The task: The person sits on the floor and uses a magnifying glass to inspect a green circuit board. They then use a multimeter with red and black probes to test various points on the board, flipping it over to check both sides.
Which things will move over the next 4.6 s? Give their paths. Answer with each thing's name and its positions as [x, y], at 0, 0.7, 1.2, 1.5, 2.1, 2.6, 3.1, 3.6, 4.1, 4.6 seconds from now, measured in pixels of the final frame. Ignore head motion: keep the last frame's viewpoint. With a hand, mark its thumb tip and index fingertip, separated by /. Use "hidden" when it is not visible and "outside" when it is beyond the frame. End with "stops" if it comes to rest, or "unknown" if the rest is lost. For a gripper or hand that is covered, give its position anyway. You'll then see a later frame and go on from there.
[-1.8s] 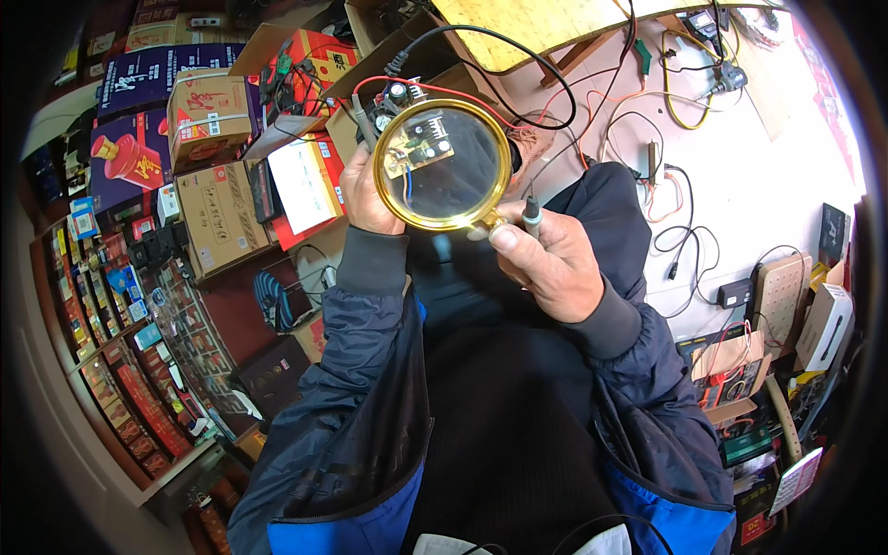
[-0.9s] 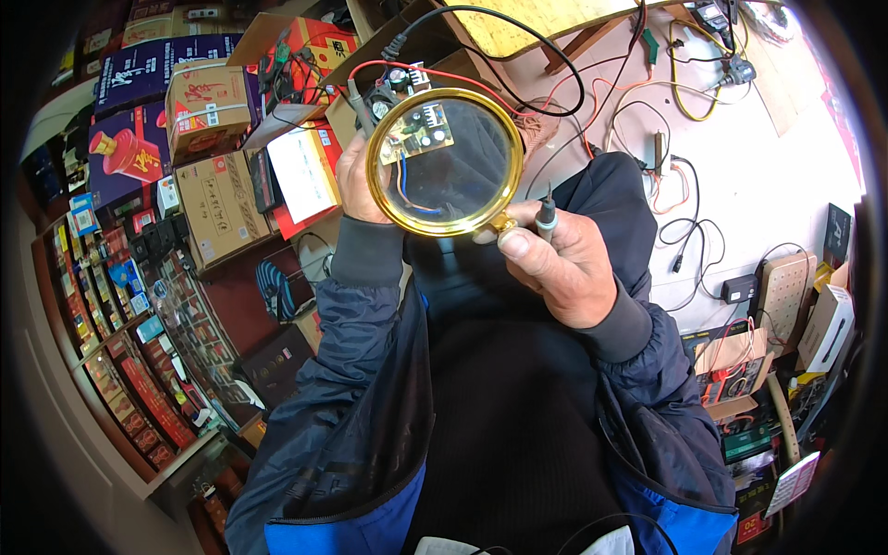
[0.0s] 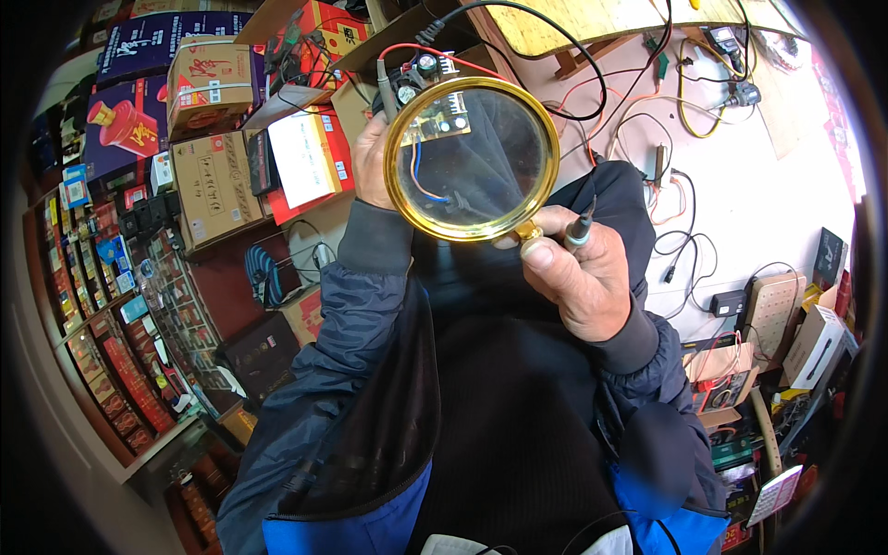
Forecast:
gold-rimmed magnifying glass: [470, 160] [455, 158] [449, 156] [444, 157] [436, 156] [748, 51] outside stops
green circuit board with components: [430, 97] [433, 99] [440, 100] [443, 101] [443, 101] [447, 110] [454, 101] [458, 101] [453, 104] [451, 102]
grey probe with red lead: [387, 96] [389, 96] [398, 90] [401, 89] [401, 89] [399, 101] [412, 95] [418, 89] [409, 89] [407, 87]
grey probe with black lead: [577, 233] [571, 228] [572, 223] [569, 222] [569, 220] [751, 149] [767, 30] [772, 97] [533, 153] [514, 139]
left hand: [415, 110]/[425, 111] [408, 111]/[424, 105] [413, 107]/[423, 115] [417, 106]/[419, 126] [420, 106]/[416, 133] [420, 124]/[427, 121] [430, 116]/[431, 126] [438, 112]/[434, 126] [426, 112]/[427, 121] [425, 111]/[427, 120]
right hand: [525, 252]/[501, 241] [522, 245]/[499, 233] [518, 236]/[497, 225] [517, 232]/[497, 221] [523, 230]/[502, 218] [743, 126]/[715, 102] [741, 12]/[742, 32] [748, 75]/[748, 85] [510, 164]/[508, 128] [480, 151]/[490, 121]

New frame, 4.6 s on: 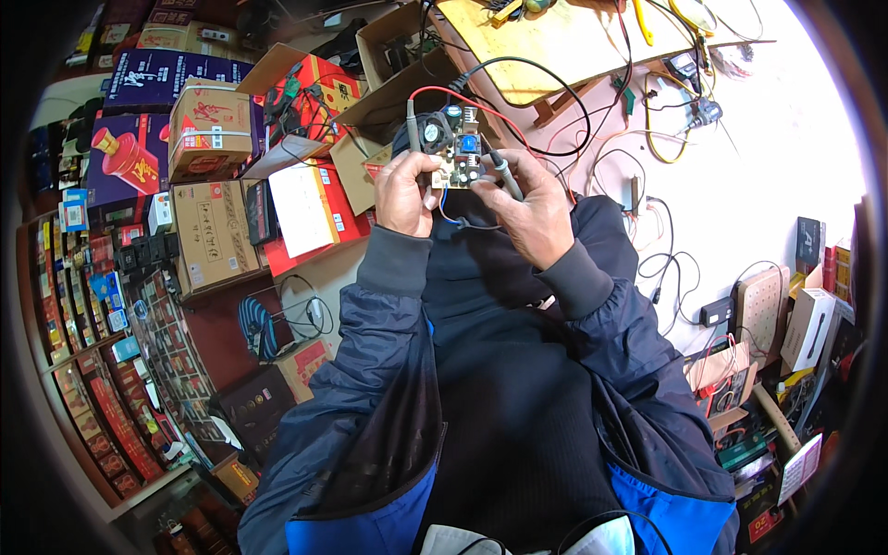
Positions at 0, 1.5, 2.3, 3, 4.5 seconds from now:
green circuit board with components: [452, 148] [462, 151] [462, 152] [488, 142] [547, 143]
grey probe with red lead: [413, 136] [421, 146] [418, 145] [449, 137] [474, 139]
grey probe with black lead: [508, 178] [511, 173] [512, 175] [537, 168] [582, 181]
left hand: [429, 157]/[431, 165] [436, 163]/[444, 161] [434, 163]/[441, 158] [456, 155]/[461, 164] [506, 161]/[501, 177]
right hand: [480, 189]/[487, 164] [485, 182]/[488, 177] [482, 185]/[489, 177] [510, 176]/[511, 167] [545, 184]/[550, 176]

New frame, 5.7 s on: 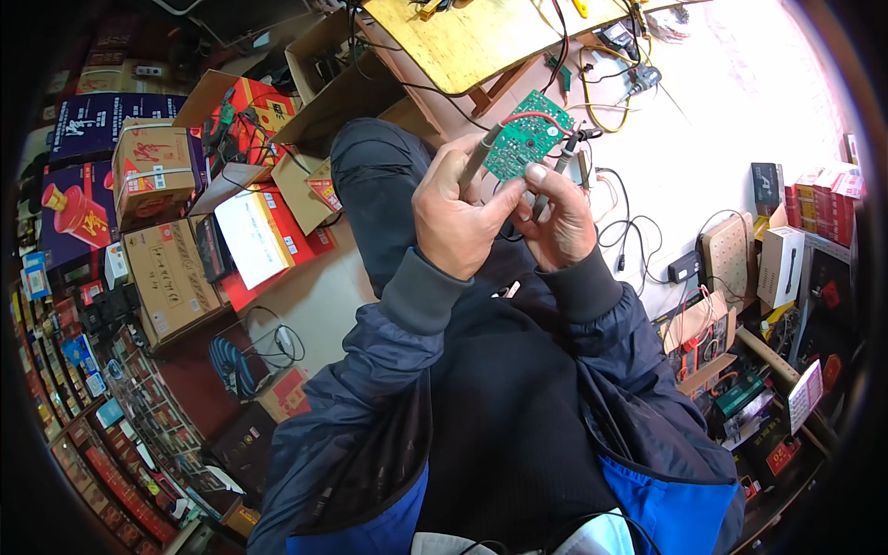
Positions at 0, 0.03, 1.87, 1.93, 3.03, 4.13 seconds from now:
green circuit board with components: [527, 137] [529, 138] [502, 25] [497, 26] [486, 21] [486, 21]
grey probe with red lead: [476, 160] [479, 160] [402, 70] [401, 67] [396, 54] [411, 60]
grey probe with black lead: [554, 176] [554, 177] [550, 48] [542, 46] [577, 65] [615, 99]
left hand: [519, 182]/[496, 149] [520, 184]/[497, 154] [418, 82]/[454, 93] [412, 76]/[447, 89] [428, 37]/[431, 39] [445, 46]/[444, 40]
right hand: [533, 170]/[525, 178] [535, 170]/[525, 177] [521, 55]/[523, 68] [508, 51]/[510, 64] [577, 77]/[562, 64] [603, 91]/[583, 74]

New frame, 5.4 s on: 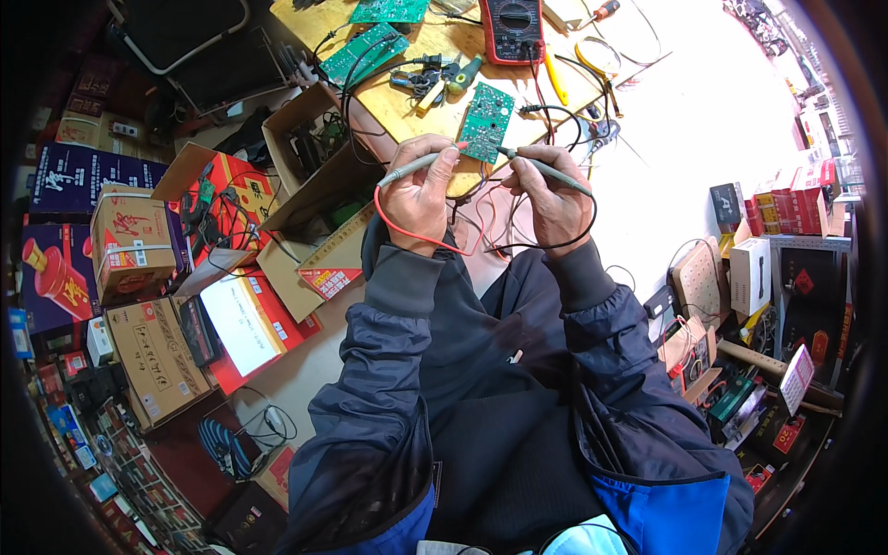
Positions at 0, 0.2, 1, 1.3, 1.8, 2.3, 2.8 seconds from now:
grey probe with red lead: [420, 164] [420, 164] [422, 170] [419, 169] [394, 170] [499, 227] [524, 269]
grey probe with black lead: [545, 169] [546, 170] [543, 177] [544, 176] [567, 208] [546, 245] [558, 271]
left hand: [452, 152]/[448, 145] [452, 152]/[447, 143] [448, 158]/[445, 151] [448, 157]/[446, 150] [415, 153]/[426, 155] [512, 230]/[519, 211] [515, 280]/[538, 236]
right hand: [520, 164]/[518, 154] [521, 162]/[516, 155] [517, 167]/[515, 160] [517, 166]/[515, 157] [537, 186]/[531, 171] [525, 245]/[520, 213] [534, 281]/[535, 248]

